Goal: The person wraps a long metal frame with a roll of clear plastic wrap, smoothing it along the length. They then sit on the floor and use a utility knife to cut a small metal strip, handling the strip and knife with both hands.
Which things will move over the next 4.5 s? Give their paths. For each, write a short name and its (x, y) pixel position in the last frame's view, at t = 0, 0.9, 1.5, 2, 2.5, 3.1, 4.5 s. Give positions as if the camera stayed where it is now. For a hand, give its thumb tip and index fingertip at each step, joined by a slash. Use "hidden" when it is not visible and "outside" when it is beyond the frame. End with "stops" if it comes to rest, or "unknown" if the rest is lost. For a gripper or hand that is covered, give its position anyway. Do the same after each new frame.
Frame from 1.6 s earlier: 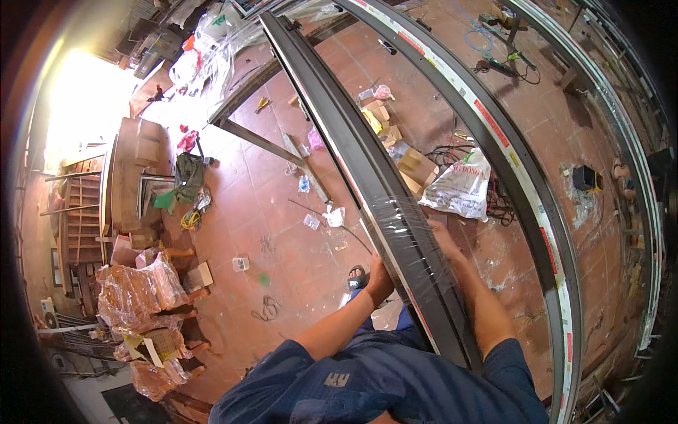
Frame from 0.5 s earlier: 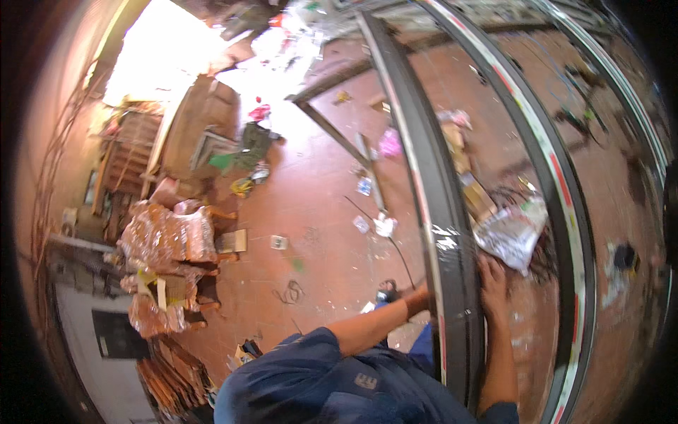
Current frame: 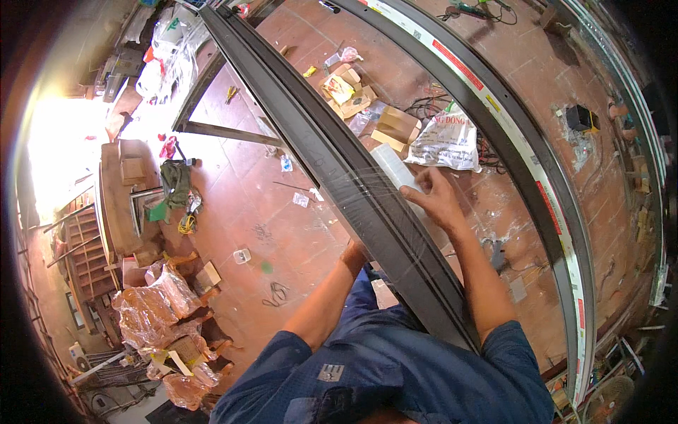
roll of clear plastic wrap: (403, 180) (415, 193) (426, 189) (433, 188) (430, 197) (401, 217) (373, 227)
left hand: (375, 203)/(385, 202) (413, 266)/(413, 215) (416, 266)/(414, 214) (419, 263)/(411, 215) (402, 232)/(395, 205) (377, 212)/(336, 180) (372, 223)/(374, 216)
right hand: (405, 189)/(415, 173) (410, 189)/(405, 182) (441, 163)/(418, 176) (442, 170)/(424, 169) (415, 205)/(436, 159) (378, 224)/(412, 172) (379, 233)/(404, 164)

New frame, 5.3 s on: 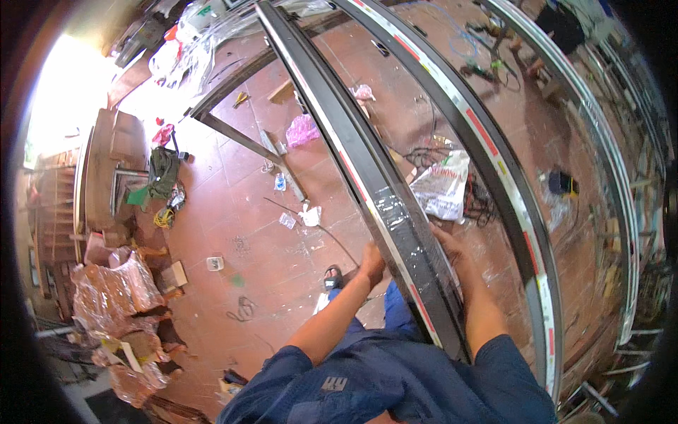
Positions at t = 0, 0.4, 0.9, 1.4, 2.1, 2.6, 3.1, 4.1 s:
roll of clear plastic wrap: (410, 237) (424, 229) (438, 216) (445, 222) (407, 248) (371, 264) (383, 252) (432, 224)
left hand: (386, 235)/(391, 235) (380, 183)/(340, 157) (369, 173)/(352, 148) (371, 171)/(344, 154) (332, 212)/(355, 191) (352, 251)/(365, 237) (379, 245)/(380, 238) (380, 212)/(375, 205)
right hand: (428, 223)/(414, 236) (430, 227)/(415, 236) (442, 210)/(427, 212) (454, 211)/(445, 208) (403, 275)/(438, 208) (387, 242)/(419, 189) (400, 224)/(433, 192) (441, 211)/(423, 219)

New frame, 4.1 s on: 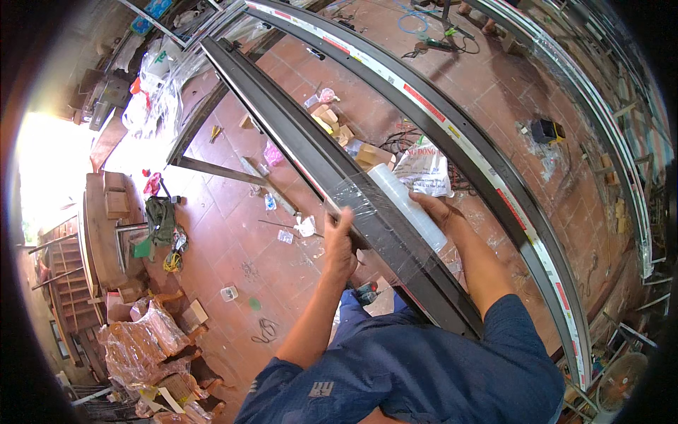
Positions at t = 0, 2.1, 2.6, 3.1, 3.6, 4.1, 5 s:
roll of clear plastic wrap: (408, 207) (374, 250) (372, 245) (375, 242) (423, 250) (394, 253) (280, 330)
left hand: (345, 209)/(344, 203) (370, 233)/(347, 226) (366, 224)/(345, 217) (378, 219)/(342, 216) (412, 209)/(397, 215) (397, 238)/(374, 237) (261, 325)/(270, 322)
right hand: (411, 192)/(399, 204) (370, 236)/(386, 186) (371, 232)/(382, 185) (374, 227)/(390, 182) (372, 234)/(386, 188) (391, 254)/(428, 198) (421, 266)/(427, 248)

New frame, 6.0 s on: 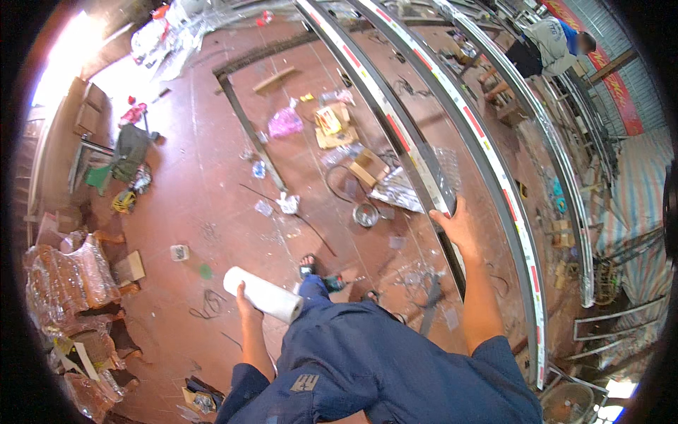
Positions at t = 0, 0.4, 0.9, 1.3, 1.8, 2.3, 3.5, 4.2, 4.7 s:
roll of clear plastic wrap: (263, 295) (254, 308) (240, 286) (247, 280) (282, 277) (372, 391) outside outside outside
left hand: (242, 283)/(249, 279) (231, 298)/(240, 294) (230, 273)/(242, 272) (252, 266)/(260, 267) (278, 265)/(289, 256) (385, 381)/(391, 367) outside outside outside
right hand: (432, 214)/(459, 192) (428, 200)/(443, 173) (438, 233)/(462, 215) (473, 324)/(498, 319) (404, 345)/(431, 328) (342, 413)/(387, 394) outside outside outside

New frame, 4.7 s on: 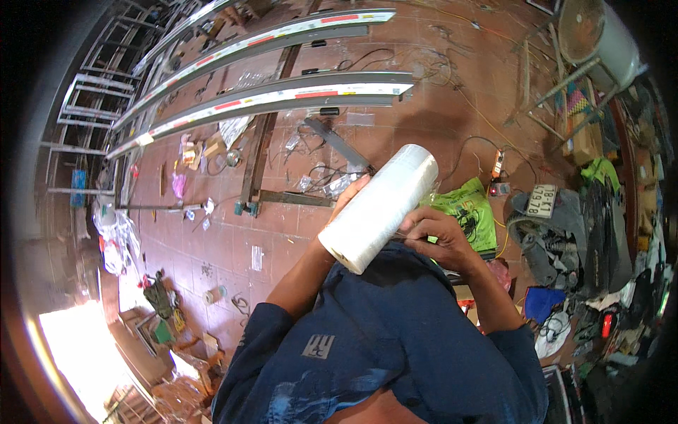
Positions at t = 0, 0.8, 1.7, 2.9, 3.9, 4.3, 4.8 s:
roll of clear plastic wrap: (378, 209) (353, 214) (369, 202) (362, 187) (339, 201) stops
left hand: (365, 178)/(394, 186) (330, 184)/(366, 185) (352, 181)/(381, 180) (348, 169)/(372, 170) (320, 192)/(343, 187) (322, 193)/(343, 189) (327, 190)/(340, 184)
right hand: (407, 246)/(411, 240) (375, 243)/(377, 228) (395, 258)/(401, 243) (399, 242)/(400, 233) (371, 249)/(371, 240) (366, 236)/(368, 232) (375, 246)/(372, 238)

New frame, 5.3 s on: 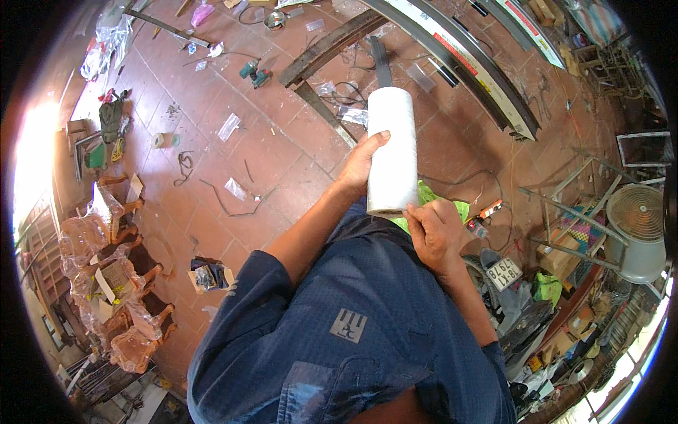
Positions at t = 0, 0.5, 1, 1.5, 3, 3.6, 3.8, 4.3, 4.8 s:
roll of clear plastic wrap: (392, 152) (387, 152) (389, 150) (373, 150) (396, 120) (435, 111) (437, 109) (439, 119) (444, 130)
left hand: (382, 132)/(398, 139) (379, 135)/(391, 138) (381, 131)/(384, 131) (352, 129)/(371, 129) (346, 92)/(393, 87) (374, 81)/(400, 63) (382, 86)/(390, 67) (384, 93)/(393, 76) (406, 119)/(415, 107)
right hand: (407, 215)/(414, 208) (412, 226)/(416, 218) (396, 233)/(402, 225) (442, 222)/(450, 227) (468, 101)/(456, 114) (557, 31)/(556, 42) (532, 21)/(530, 26) (526, 19)/(527, 26) (477, 83)/(466, 88)

